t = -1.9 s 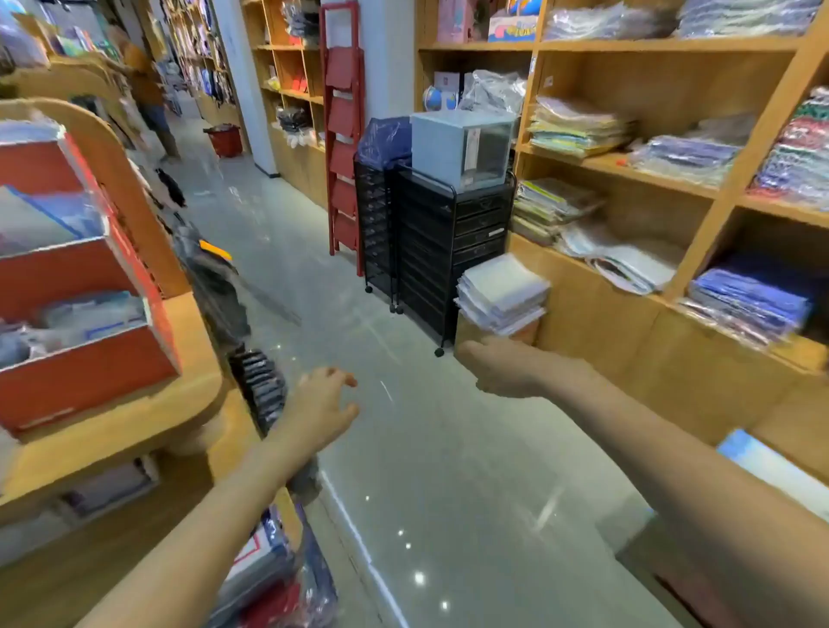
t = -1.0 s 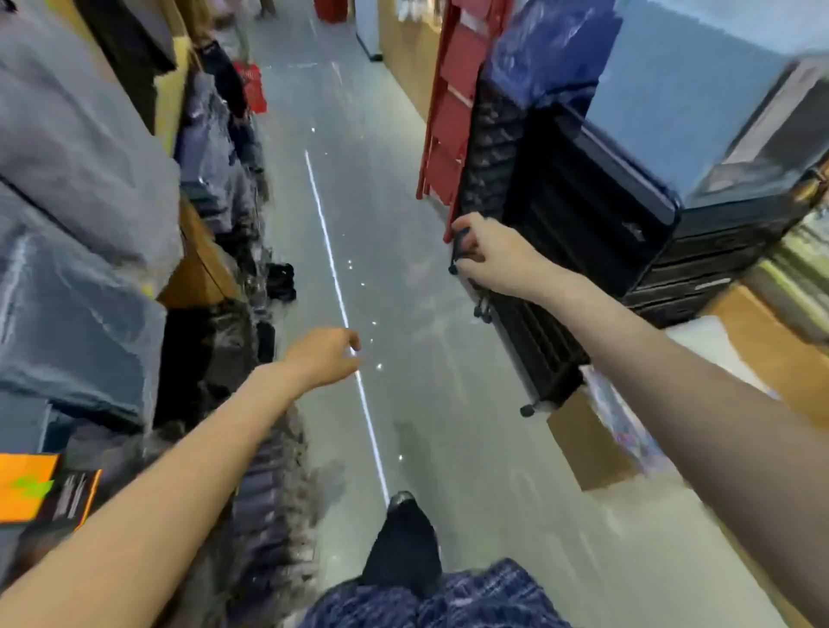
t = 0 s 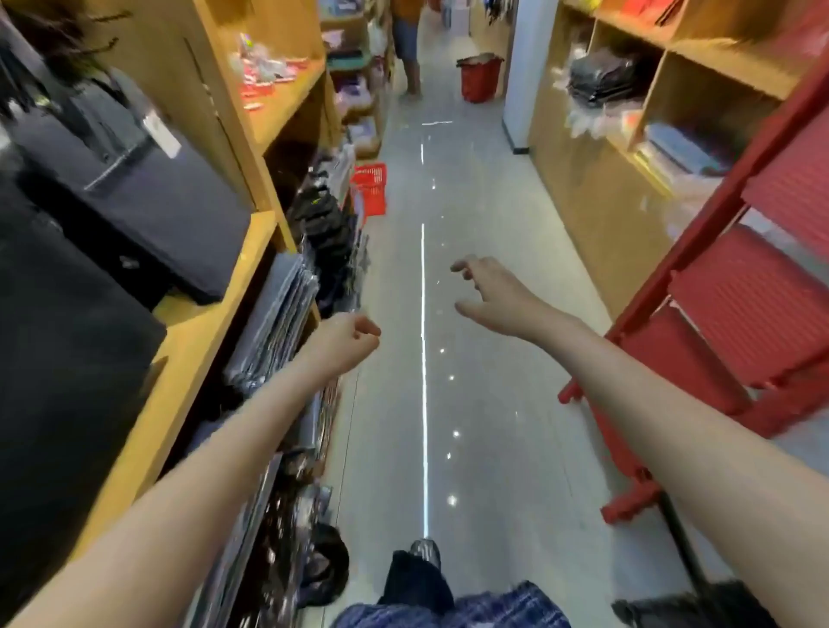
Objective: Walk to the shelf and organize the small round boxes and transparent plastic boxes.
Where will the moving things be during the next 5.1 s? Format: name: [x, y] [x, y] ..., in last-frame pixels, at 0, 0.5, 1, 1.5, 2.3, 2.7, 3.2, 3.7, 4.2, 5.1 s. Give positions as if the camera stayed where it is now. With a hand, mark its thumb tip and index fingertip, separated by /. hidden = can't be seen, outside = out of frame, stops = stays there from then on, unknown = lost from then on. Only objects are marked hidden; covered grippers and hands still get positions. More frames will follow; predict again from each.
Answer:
round jar with plain white lid: hidden hidden hidden [289, 50] [278, 68] [272, 48] [247, 59] [207, 97] [221, 122] [221, 120]
square clear box of colored clips: hidden hidden hidden [294, 44] [277, 64] [274, 52] [251, 39] [220, 93] [204, 103] [204, 103]
large red and white paper box: hidden [226, 124] [226, 124] [226, 124] [226, 124] [226, 124] [226, 124] [226, 124] [225, 120] [244, 84]
left hand: [374, 337]/[381, 333] [392, 147]/[395, 150] [328, 81]/[319, 75] [303, 65]/[290, 52] [285, 70]/[260, 57] [279, 45]/[262, 45] [249, 54]/[242, 53] [213, 91]/[198, 89] [225, 115]/[213, 115] [227, 112]/[216, 110]
right hand: [458, 302]/[453, 268] [448, 127]/[446, 116] [376, 74]/[369, 68] [329, 68]/[318, 59] [281, 65]/[263, 54] [279, 57]/[263, 45] [257, 41]/[244, 27] [227, 98]/[217, 88] [242, 107]/[213, 114] [256, 87]/[241, 77]

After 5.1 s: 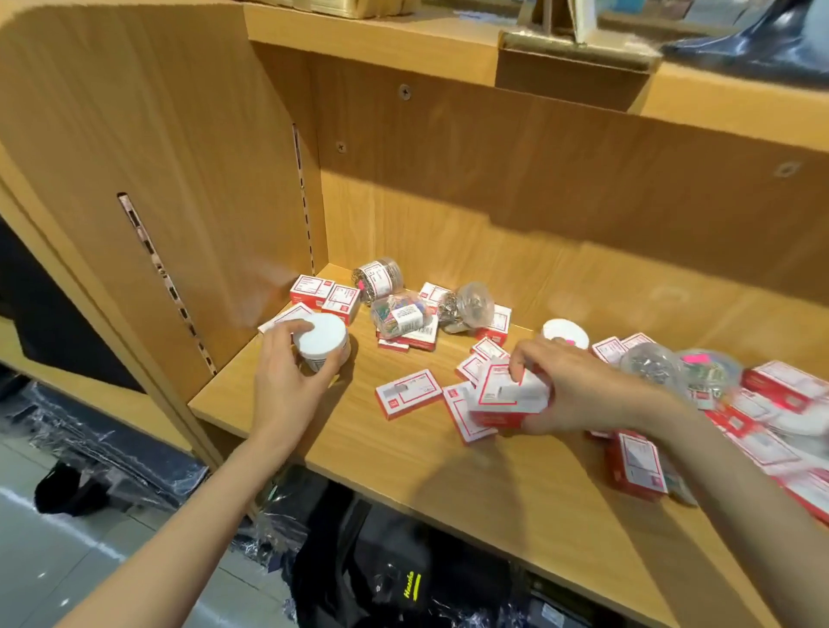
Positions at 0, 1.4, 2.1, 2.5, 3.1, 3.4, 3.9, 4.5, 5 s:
round jar with plain white lid: [321, 341] [288, 313] stops
square clear box of colored clips: [400, 315] [400, 315] [334, 350] [337, 343] [313, 324] [310, 336] [314, 341] [334, 344] [334, 344]
large red and white paper box: [509, 392] [553, 446] stops
clear tub of metal pins: [466, 308] [466, 308] [432, 270] [336, 239] [334, 260] stops
medium red and white box with barcode: [417, 333] [417, 333] [417, 333] [417, 333] [409, 323] [416, 330] [489, 315] [525, 397] [525, 397]
slim red and white paper box: [285, 317] [469, 367] [487, 382] stops
left hand: [336, 350]/[309, 325] [352, 328]/[339, 290] [328, 371]/[319, 344] [325, 366]/[317, 339] [381, 335]/[376, 313] [387, 346]/[387, 311] [395, 347]/[388, 313] [476, 373]/[471, 349] [605, 402]/[592, 331]
right hand: [515, 427]/[516, 381] [464, 382]/[467, 360] [419, 282]/[430, 230] [327, 253]/[336, 217] [424, 339]/[423, 303] [418, 355]/[422, 311] [481, 341]/[501, 298] [566, 344]/[568, 313] [631, 376]/[664, 317]

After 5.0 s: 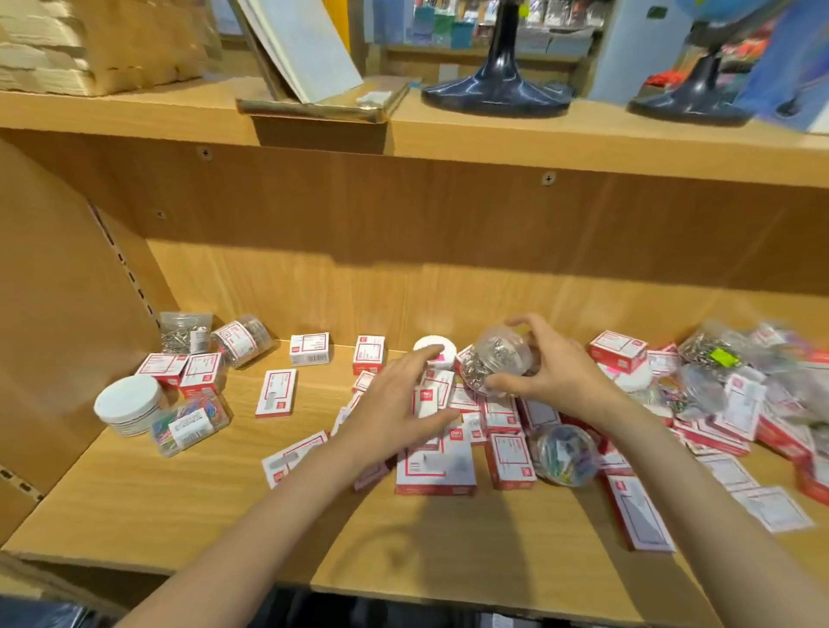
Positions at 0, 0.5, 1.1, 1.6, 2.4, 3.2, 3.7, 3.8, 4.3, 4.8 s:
clear round tub of silver clips: [497, 359] [418, 348] [101, 462] [86, 431] [102, 441] stops
clear tub of colored clips with pink sticker: [544, 358] [536, 354] [253, 373] [189, 361] stops
short white-lidded jar with pink sticker: [435, 352] [435, 352] [435, 352] [435, 352] [327, 359] [245, 375] stops
clear tub of yellow and blue clips: hidden hidden [547, 367] [547, 367] [547, 367] [547, 367] [547, 367] [547, 367] [567, 332] [547, 335]
clear tub of colored clips with white lid label: [565, 454] [565, 454] [565, 454] [565, 454] [565, 454] [565, 454] [565, 454] [565, 454] [565, 454] [470, 387]
left hand: [463, 412]/[444, 345] [439, 354]/[407, 322] [136, 454]/[61, 432] [148, 455]/[125, 408] [240, 442]/[242, 417] [301, 436]/[308, 403] [441, 424]/[444, 391] [466, 416]/[470, 383] [553, 454]/[536, 393] [502, 411]/[476, 366]
right hand: [479, 381]/[499, 319] [516, 372]/[530, 329] [229, 395]/[248, 350] [271, 361]/[251, 345] [314, 371]/[326, 337] [436, 387]/[436, 368] [559, 424]/[571, 383] [558, 398]/[575, 364] [547, 343]/[574, 309] [525, 354]/[538, 311]

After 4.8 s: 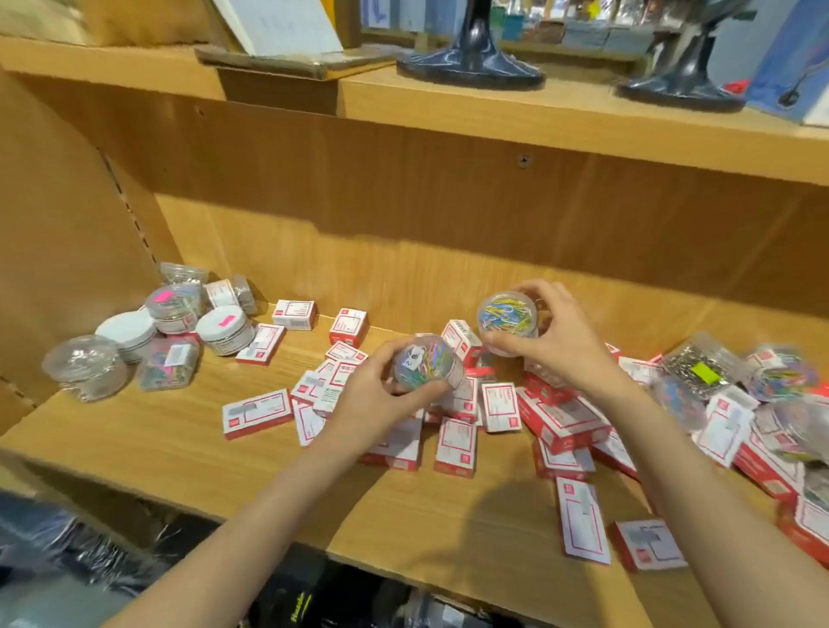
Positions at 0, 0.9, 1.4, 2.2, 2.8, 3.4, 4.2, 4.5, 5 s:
clear tub of yellow and blue clips: [506, 321] [204, 368] stops
clear tub of colored clips with white lid label: [424, 364] [168, 390] [202, 412] [189, 412] stops
clear tub of metal pins with yellow sticker: [700, 366] hidden hidden [706, 365] [751, 431] [469, 326] [192, 331] stops
clear round tub of colored clips: [677, 404] [677, 404] [677, 404] [677, 404] [670, 405] [351, 313] [145, 349] [135, 347] [136, 351]
left hand: [445, 389]/[429, 343] [144, 413]/[172, 354] [159, 399]/[175, 355] [592, 420]/[589, 378] [689, 433]/[685, 361] [383, 322]/[332, 279] [152, 358]/[138, 334] [126, 345]/[136, 319] [374, 369]/[385, 349]
right hand: [481, 337]/[503, 297] [254, 357]/[263, 327] [328, 341]/[328, 315] [688, 365]/[739, 323] [721, 454]/[743, 379] [447, 352]/[455, 289] [174, 353]/[175, 301] [245, 344]/[240, 300] [508, 370]/[522, 354]

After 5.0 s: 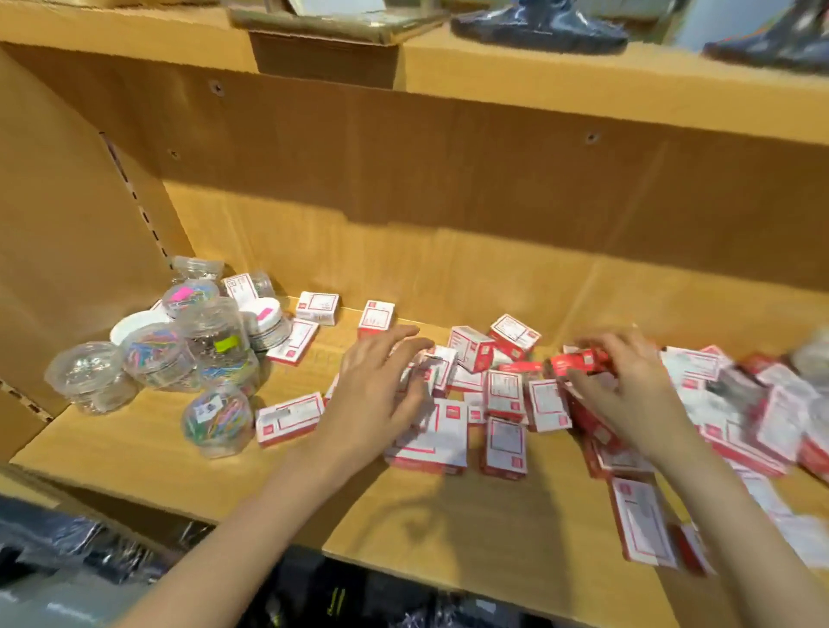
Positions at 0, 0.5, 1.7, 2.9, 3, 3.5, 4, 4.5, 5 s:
white-lidded jar of silver clips with pink sticker: [675, 381] [675, 381] [645, 336] [148, 305] [131, 309] stops
clear round tub of colored clips: outside outside [717, 361] [185, 274] stops
small red and white paper box: hidden hidden hidden hidden hidden hidden hidden [787, 380] [774, 410]
left hand: [421, 372]/[428, 348] [613, 408]/[615, 388] [702, 345]/[652, 293] [125, 322]/[124, 294] [176, 319]/[185, 291] [480, 384]/[479, 353] [653, 408]/[637, 370] [703, 401]/[686, 360] [788, 432]/[805, 391]
right hand: [561, 368]/[571, 348] [673, 410]/[677, 358] [689, 363]/[717, 332] [281, 269]/[274, 251] [344, 275]/[341, 254] [670, 407]/[709, 375] [790, 429]/[816, 379] [801, 387]/[810, 355] [787, 415]/[808, 394]

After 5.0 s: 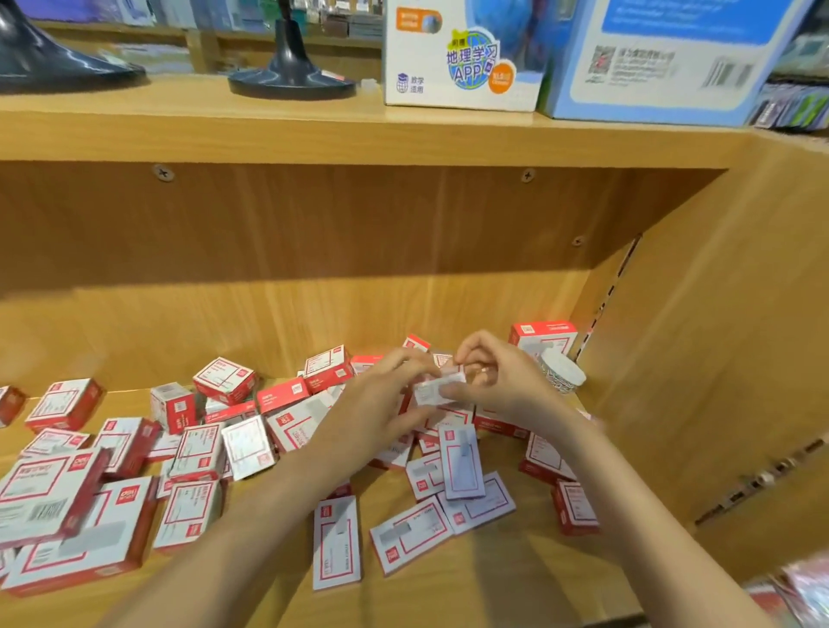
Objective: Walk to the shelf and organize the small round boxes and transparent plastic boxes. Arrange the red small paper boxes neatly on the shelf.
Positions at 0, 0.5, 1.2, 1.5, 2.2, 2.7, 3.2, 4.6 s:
clear tub of colored clips with red side label: [504, 368] [507, 367] [392, 334] [149, 348] outside outside stops
small red and white paper box: [439, 387] [420, 385] [311, 373] [38, 408] outside outside outside outside
flat red and white paper box: outside outside outside outside outside outside outside [52, 386]
left hand: [440, 407]/[446, 366] [431, 391]/[425, 366] [325, 385]/[317, 356] [43, 422]/[47, 384] outside outside outside outside
right hand: [438, 391]/[454, 367] [483, 378]/[504, 334] [374, 358]/[396, 306] [143, 380]/[153, 317] outside outside outside [49, 389]/[49, 369]

